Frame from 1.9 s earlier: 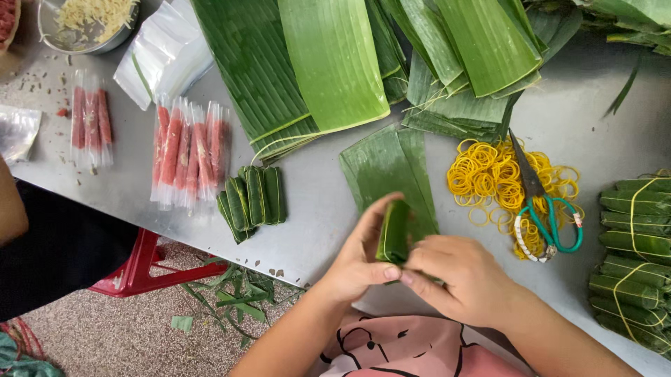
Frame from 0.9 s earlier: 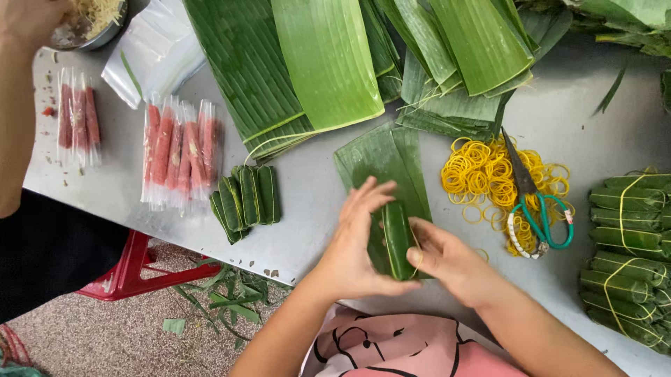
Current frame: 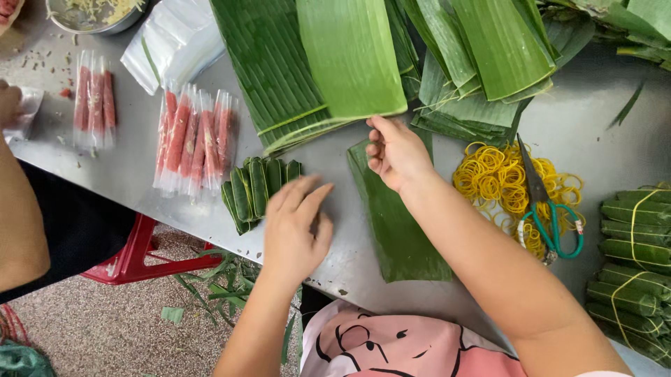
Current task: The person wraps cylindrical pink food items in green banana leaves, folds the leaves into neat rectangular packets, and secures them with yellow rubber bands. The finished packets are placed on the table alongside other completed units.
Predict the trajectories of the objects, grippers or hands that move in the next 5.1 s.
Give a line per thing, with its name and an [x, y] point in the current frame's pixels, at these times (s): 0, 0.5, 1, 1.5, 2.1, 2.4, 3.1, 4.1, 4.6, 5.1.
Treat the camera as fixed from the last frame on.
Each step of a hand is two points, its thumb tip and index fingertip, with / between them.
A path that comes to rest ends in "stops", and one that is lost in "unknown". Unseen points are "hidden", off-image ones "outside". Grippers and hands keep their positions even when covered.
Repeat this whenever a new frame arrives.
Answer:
light green banana leaf: [351, 57] [319, 103] [469, 83] [324, 118] [324, 135] [394, 162] [405, 268] [397, 204] [394, 202] [398, 208]
torn banana leaf strip: hidden hidden [214, 101] [246, 91] [306, 72] stops
pink meat roll in plastic: hidden hidden hidden hidden hidden hidden hidden hidden [345, 204] [399, 235]
left hand: [325, 216]/[326, 184] [334, 154]/[340, 145] [188, 117]/[197, 98] [351, 170]/[361, 136] [361, 197]/[347, 172] [374, 220]/[381, 205] [420, 266]/[414, 255] [191, 136]/[182, 131] [334, 214]/[334, 192] [364, 233]/[369, 229]
right hand: [377, 118]/[374, 126] [391, 179]/[389, 193] [495, 165]/[485, 194] [396, 240]/[388, 244] [341, 286]/[309, 275] [435, 184]/[478, 111] [420, 223]/[438, 223] [414, 269]/[395, 249] [409, 254]/[398, 214] [438, 233]/[437, 252]

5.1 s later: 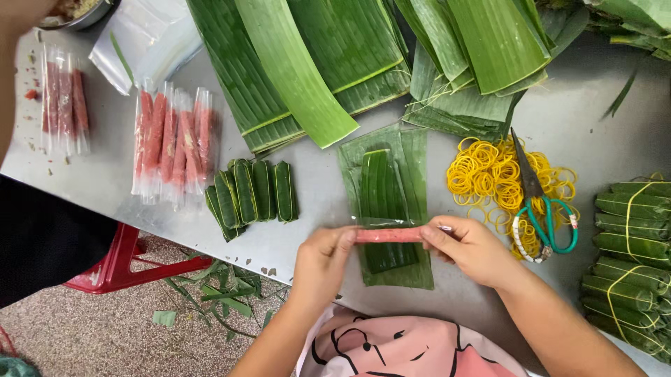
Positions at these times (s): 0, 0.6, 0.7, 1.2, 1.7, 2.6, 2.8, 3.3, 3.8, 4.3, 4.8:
light green banana leaf: [386, 207] [382, 199] [382, 193] [377, 188] [373, 176] [368, 215] [384, 238] hidden hidden hidden hidden
banana leaf wrapper: [386, 209] [386, 209] [386, 209] [386, 209] [386, 209] [386, 209] [366, 208] [367, 216] [371, 208] [370, 196] [365, 180]
left hand: [353, 234]/[358, 229] [376, 265]/[375, 234] [377, 241]/[376, 224] [378, 229]/[375, 213] [368, 200]/[364, 190] [383, 297]/[378, 275] [376, 289]/[380, 270] [378, 228]/[375, 217] [379, 224]/[371, 212] [373, 204]/[368, 191] [367, 191]/[361, 167]
right hand: [426, 231]/[426, 249] [414, 266]/[399, 237] [406, 239]/[399, 225] [395, 224]/[393, 208] [392, 209]/[384, 192] [387, 227]/[378, 206] [400, 263]/[389, 236] [397, 258]/[389, 231] [393, 232]/[386, 213] [391, 213]/[382, 197] [386, 192]/[373, 169]

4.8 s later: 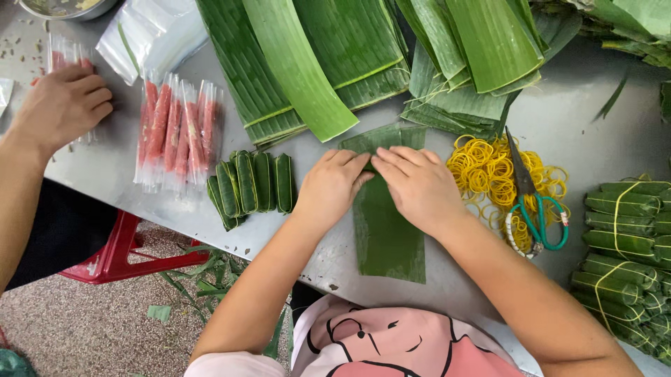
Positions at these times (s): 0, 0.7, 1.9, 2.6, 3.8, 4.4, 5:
banana leaf wrapper: [372, 155] [384, 203] [404, 256] [400, 226] [412, 248] [388, 216] [331, 188]
left hand: [370, 179]/[364, 155] [391, 210]/[389, 165] [405, 262]/[416, 217] [409, 277]/[400, 201] [412, 294]/[405, 207] [401, 258]/[380, 181] [358, 211]/[317, 158]
right hand: [388, 179]/[376, 156] [407, 198]/[400, 163] [403, 274]/[399, 230] [429, 233]/[424, 194] [453, 227]/[456, 219] [415, 267]/[414, 266] [438, 289]/[439, 293]

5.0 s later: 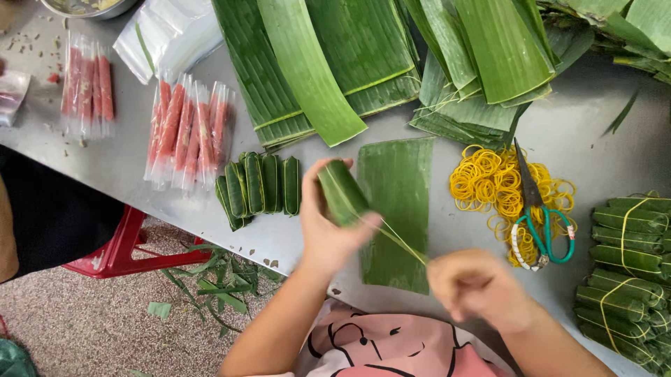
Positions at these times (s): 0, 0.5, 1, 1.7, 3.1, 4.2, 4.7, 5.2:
torn banana leaf strip: [304, 68] [304, 68] [304, 68] [321, 113] [406, 213] [395, 206] [396, 193] [398, 189]
pink meat roll in plastic: hidden hidden hidden hidden [223, 123] [395, 234] [395, 225] hidden
banana leaf wrapper: [344, 195] [403, 240] [382, 276] [280, 186] stops
yellow rubber band: [396, 239] [404, 241] [388, 276] hidden hidden hidden hidden hidden
left hand: [369, 218]/[329, 164] [424, 281]/[395, 195] [371, 322]/[388, 226] [312, 197]/[318, 169] [236, 122]/[234, 115] [363, 226]/[367, 225] [387, 263]/[385, 230] [383, 240]/[387, 221]
right hand: [447, 300]/[447, 304] [421, 271]/[399, 239] [419, 237]/[404, 253] [363, 269]/[357, 235] [432, 269]/[424, 251] [426, 235]/[424, 247] [410, 260]/[411, 230] [413, 241]/[407, 220]

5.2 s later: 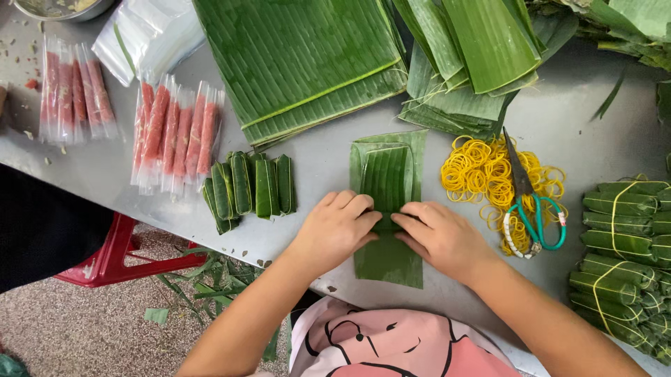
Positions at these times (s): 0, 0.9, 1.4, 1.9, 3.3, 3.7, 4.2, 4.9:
torn banana leaf strip: [386, 186] [384, 167] [383, 225] [386, 217] hidden hidden hidden hidden
banana leaf wrapper: [388, 215] [388, 215] [388, 215] [392, 190] [387, 181] [387, 163] [389, 207] [404, 236]
left hand: [372, 239]/[375, 219] [376, 199]/[376, 185] [372, 287]/[378, 273] [379, 258]/[389, 237] [377, 197]/[376, 181] [380, 182]/[376, 152] [392, 206]/[387, 170] [407, 237]/[394, 185]
right hand: [403, 237]/[396, 216] [395, 198]/[390, 174] [400, 254]/[390, 227] [411, 249]/[397, 226] [393, 209]/[391, 187] [404, 192]/[393, 163] [407, 195]/[401, 159] [397, 268]/[398, 210]

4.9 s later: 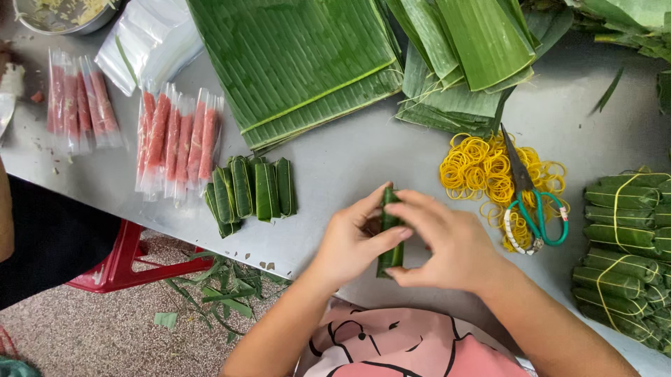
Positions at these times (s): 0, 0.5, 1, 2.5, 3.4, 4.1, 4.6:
banana leaf wrapper: [391, 232] [400, 231] [420, 254] [418, 242] [414, 240] [370, 215] [402, 224]
yellow rubber band: hidden hidden hidden hidden [422, 225] [403, 229] [406, 224]
left hand: [405, 236]/[392, 185] [401, 265]/[403, 205] [384, 245]/[433, 244] [420, 285]/[403, 203] [407, 288]/[399, 201] [405, 252]/[336, 183] [420, 260]/[383, 187]
right hand: [396, 267]/[394, 209] [405, 264]/[403, 215] [400, 247]/[400, 234] [486, 217]/[494, 212] [444, 245]/[432, 248] [526, 205]/[466, 221] [422, 258]/[409, 231]

